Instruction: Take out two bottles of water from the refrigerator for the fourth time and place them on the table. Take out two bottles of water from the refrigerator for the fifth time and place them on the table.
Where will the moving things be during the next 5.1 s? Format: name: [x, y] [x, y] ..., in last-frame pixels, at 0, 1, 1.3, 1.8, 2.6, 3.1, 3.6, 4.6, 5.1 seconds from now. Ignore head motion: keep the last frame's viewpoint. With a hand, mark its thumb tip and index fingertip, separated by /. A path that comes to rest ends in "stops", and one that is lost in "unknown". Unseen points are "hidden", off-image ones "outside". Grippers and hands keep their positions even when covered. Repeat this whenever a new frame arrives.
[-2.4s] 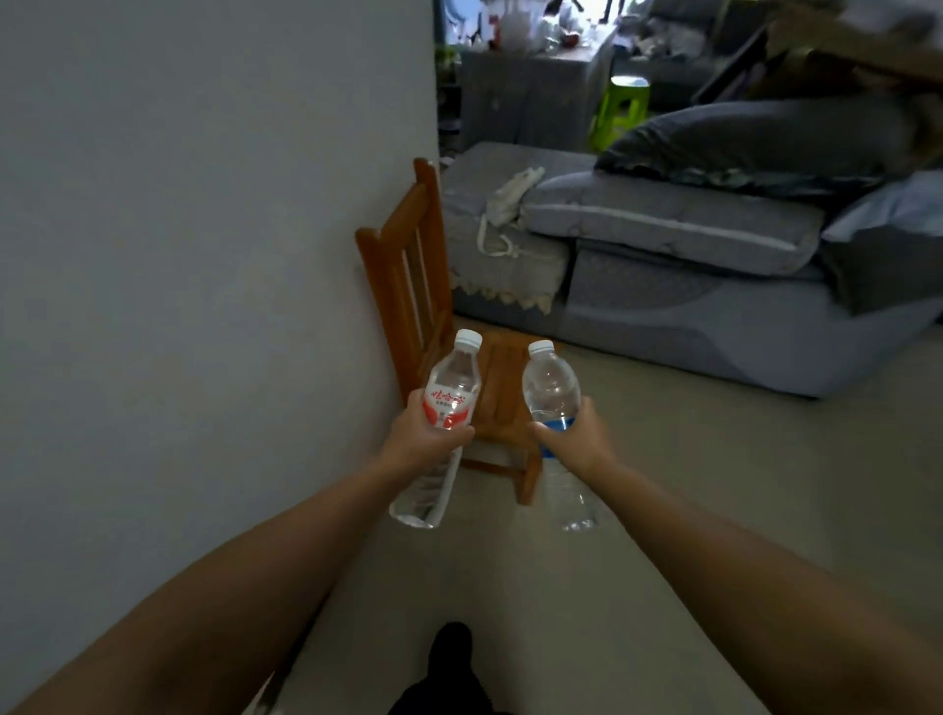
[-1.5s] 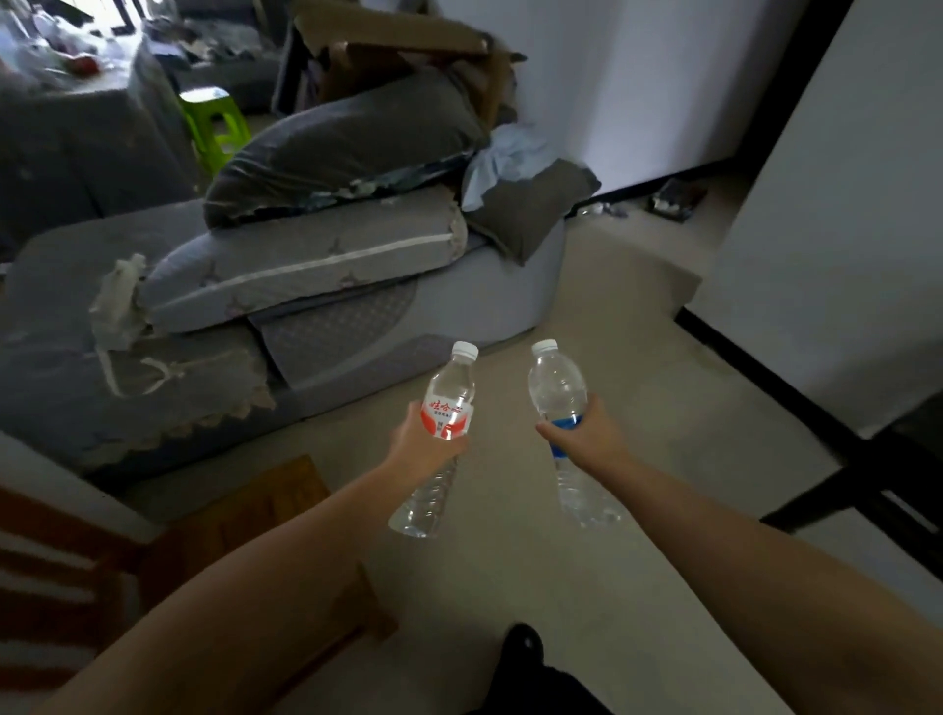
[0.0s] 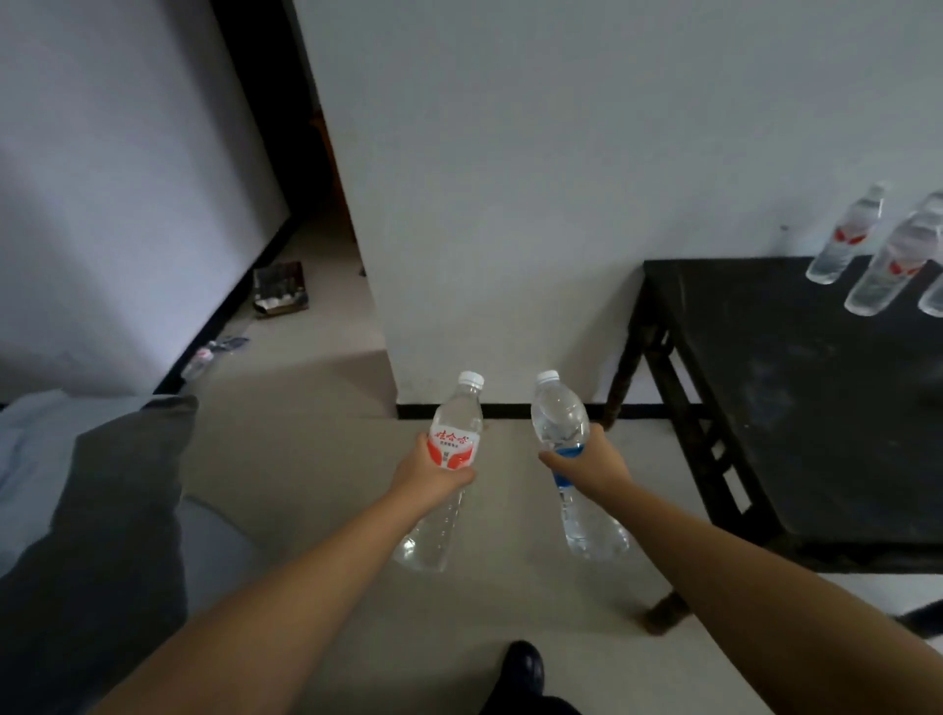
clear water bottle with red and white label: [446, 472] [628, 250] [710, 259] [905, 281] outside outside outside hidden hidden
clear water bottle with blue label: [573, 466] [708, 301] [774, 324] outside outside outside outside hidden hidden
left hand: [477, 472]/[451, 442] [645, 260]/[640, 246] [724, 270]/[723, 258] [902, 301]/[911, 287] [934, 332]/outside [887, 291]/[897, 283] [700, 259]/[701, 262] [448, 270]/[450, 278] [365, 398]/[369, 407]
right hand: [539, 455]/[570, 430] [691, 284]/[726, 291] [762, 306]/[803, 321] outside outside outside [755, 305]/[753, 313] [498, 263]/[497, 267] [401, 352]/[408, 346]

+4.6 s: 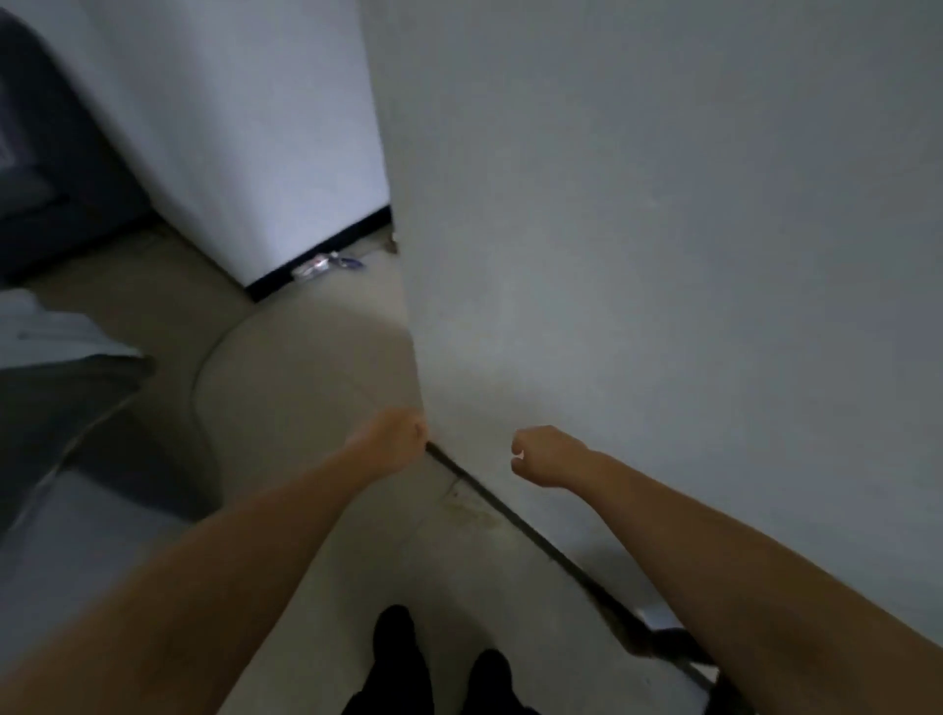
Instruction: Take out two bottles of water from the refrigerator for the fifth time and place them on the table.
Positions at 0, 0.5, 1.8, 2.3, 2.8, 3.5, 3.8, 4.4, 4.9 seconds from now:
left hand: [414, 430]/[418, 439] [27, 656]/[50, 657] unknown
right hand: [513, 455]/[519, 449] [192, 569]/[208, 566] outside unknown

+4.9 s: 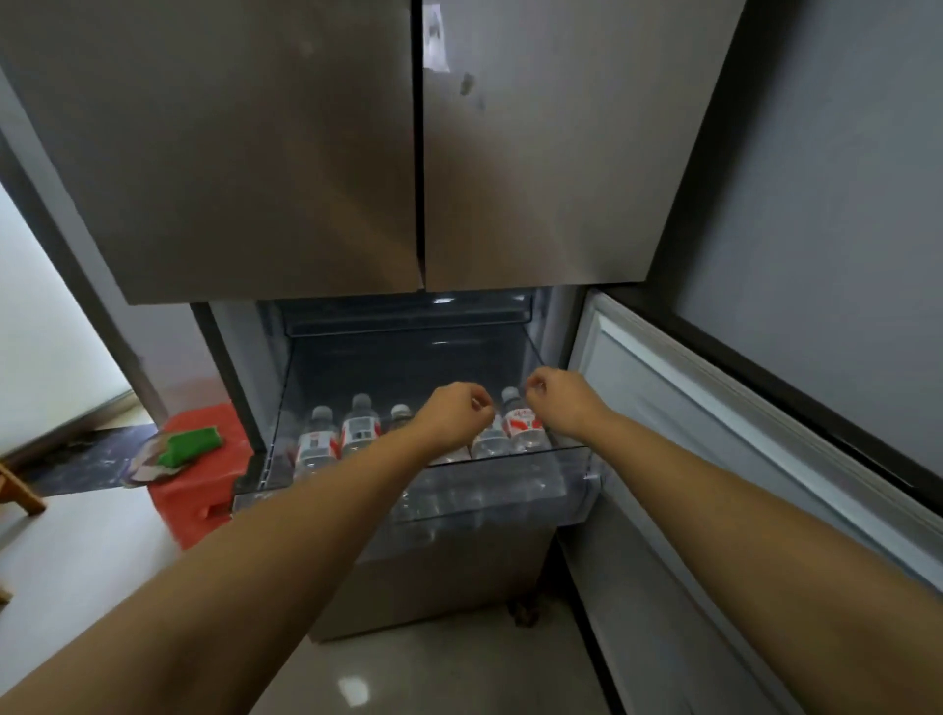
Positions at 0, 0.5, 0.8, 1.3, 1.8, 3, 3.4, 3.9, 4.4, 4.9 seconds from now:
clear water bottle with red and white label: [495, 454] [495, 454] [489, 452] [490, 433] [454, 426] [491, 411] [554, 559] outside hidden hidden
clear water bottle with red and white label: [529, 445] [529, 445] [529, 445] [529, 445] [522, 443] [565, 430] [678, 650] outside hidden hidden
left hand: [489, 410]/[493, 411] [505, 431]/[489, 434] [515, 432]/[479, 444] [505, 412]/[477, 414] [449, 384]/[466, 400] [511, 391]/[515, 395] [577, 580]/[572, 519] outside unknown
right hand: [526, 390]/[525, 394] [513, 426]/[516, 420] [513, 410]/[517, 419] [521, 408]/[531, 419] [493, 452]/[533, 406] [533, 400]/[548, 407] [624, 626]/[683, 619] outside unknown

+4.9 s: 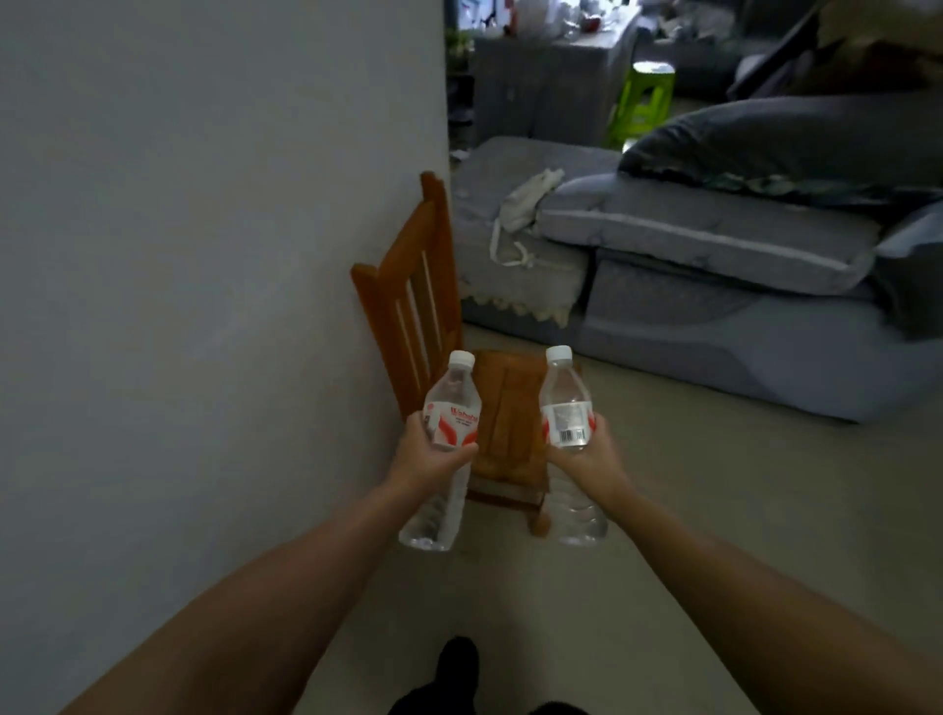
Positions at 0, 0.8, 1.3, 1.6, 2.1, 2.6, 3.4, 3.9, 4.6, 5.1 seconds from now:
clear water bottle with red and white label: [445, 451] [802, 378] outside outside outside outside outside hidden hidden hidden
clear water bottle with red and white label: [570, 445] outside outside outside outside outside hidden hidden hidden hidden
left hand: [475, 442]/[441, 411] [840, 387]/[810, 356] outside outside outside outside unknown
right hand: [543, 450]/[568, 414] [917, 429]/outside outside outside outside outside unknown

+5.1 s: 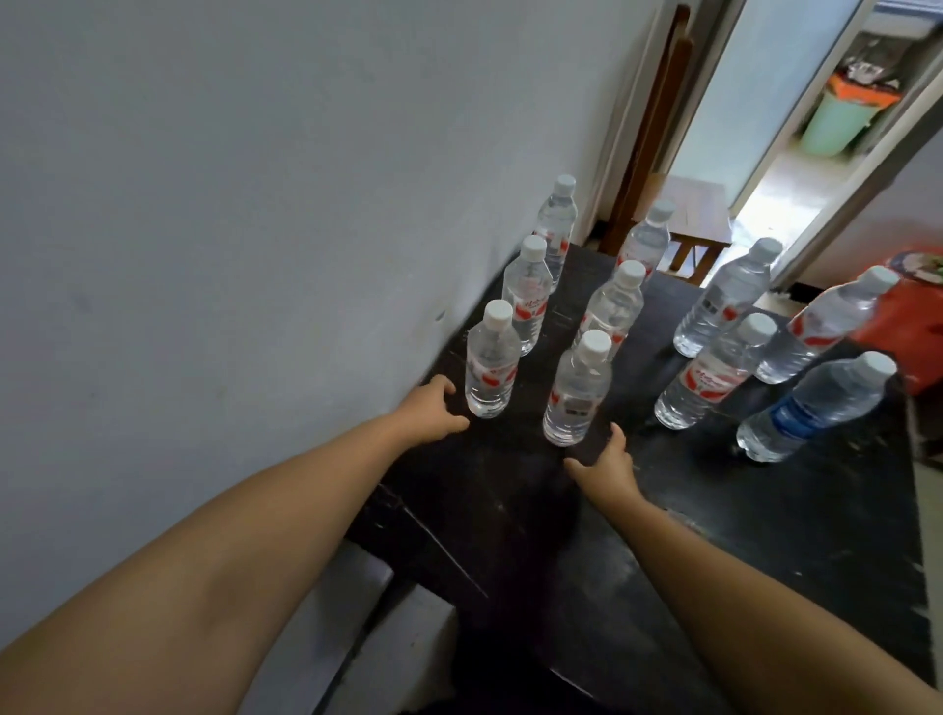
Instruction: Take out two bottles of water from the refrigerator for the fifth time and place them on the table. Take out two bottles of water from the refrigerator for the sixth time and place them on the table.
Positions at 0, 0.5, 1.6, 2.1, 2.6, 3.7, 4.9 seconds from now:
left hand: [469, 421]/[450, 388] [370, 569]/[356, 524] outside unknown
right hand: [563, 460]/[612, 425] [447, 550]/[452, 514] outside unknown

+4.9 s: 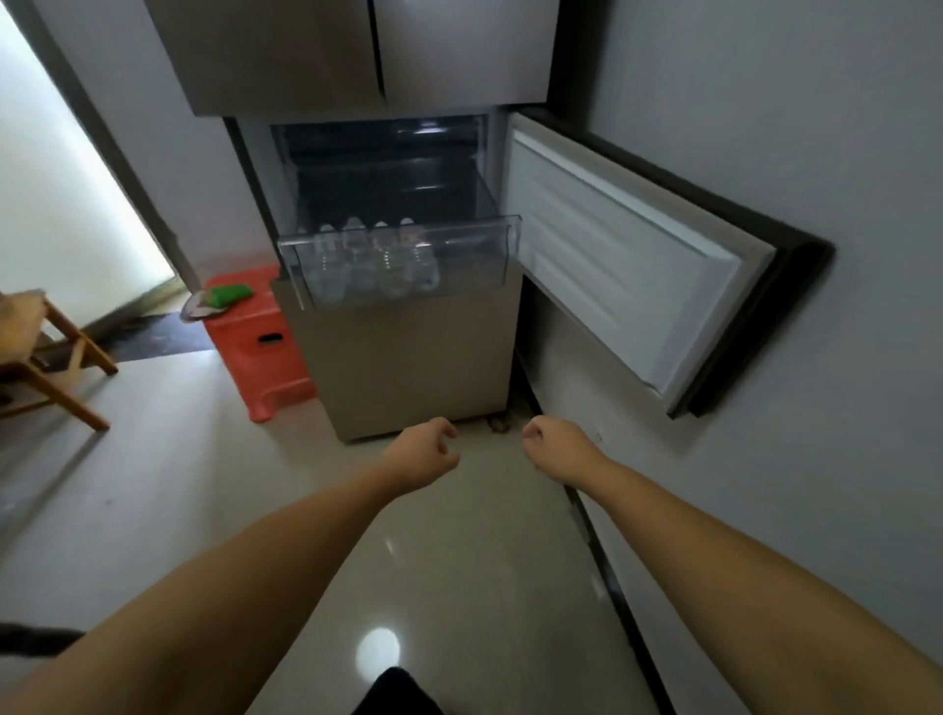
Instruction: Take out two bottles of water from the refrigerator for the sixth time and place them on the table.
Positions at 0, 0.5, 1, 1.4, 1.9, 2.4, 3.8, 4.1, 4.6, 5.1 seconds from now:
clear water bottle with red and white label: [389, 261] [389, 261] [389, 261] [389, 261] [398, 264] [402, 262] [499, 265] [505, 361] [505, 588] outside
clear water bottle with red and white label: [418, 257] [418, 257] [418, 257] [418, 257] [427, 260] [435, 257] [540, 283] [552, 428] outside outside
left hand: [457, 454]/[452, 435] [430, 291]/[432, 279] [391, 215]/[394, 213] [402, 234]/[399, 244] [402, 241]/[397, 249] [416, 240]/[406, 247] [510, 242]/[521, 256] [517, 353]/[526, 358] [507, 620]/[537, 593] outside
right hand: [528, 438]/[524, 443] [458, 288]/[457, 290] [422, 198]/[419, 204] [411, 238]/[415, 245] [410, 242]/[424, 252] [414, 240]/[428, 244] [521, 247]/[561, 258] [537, 386]/[592, 409] outside outside

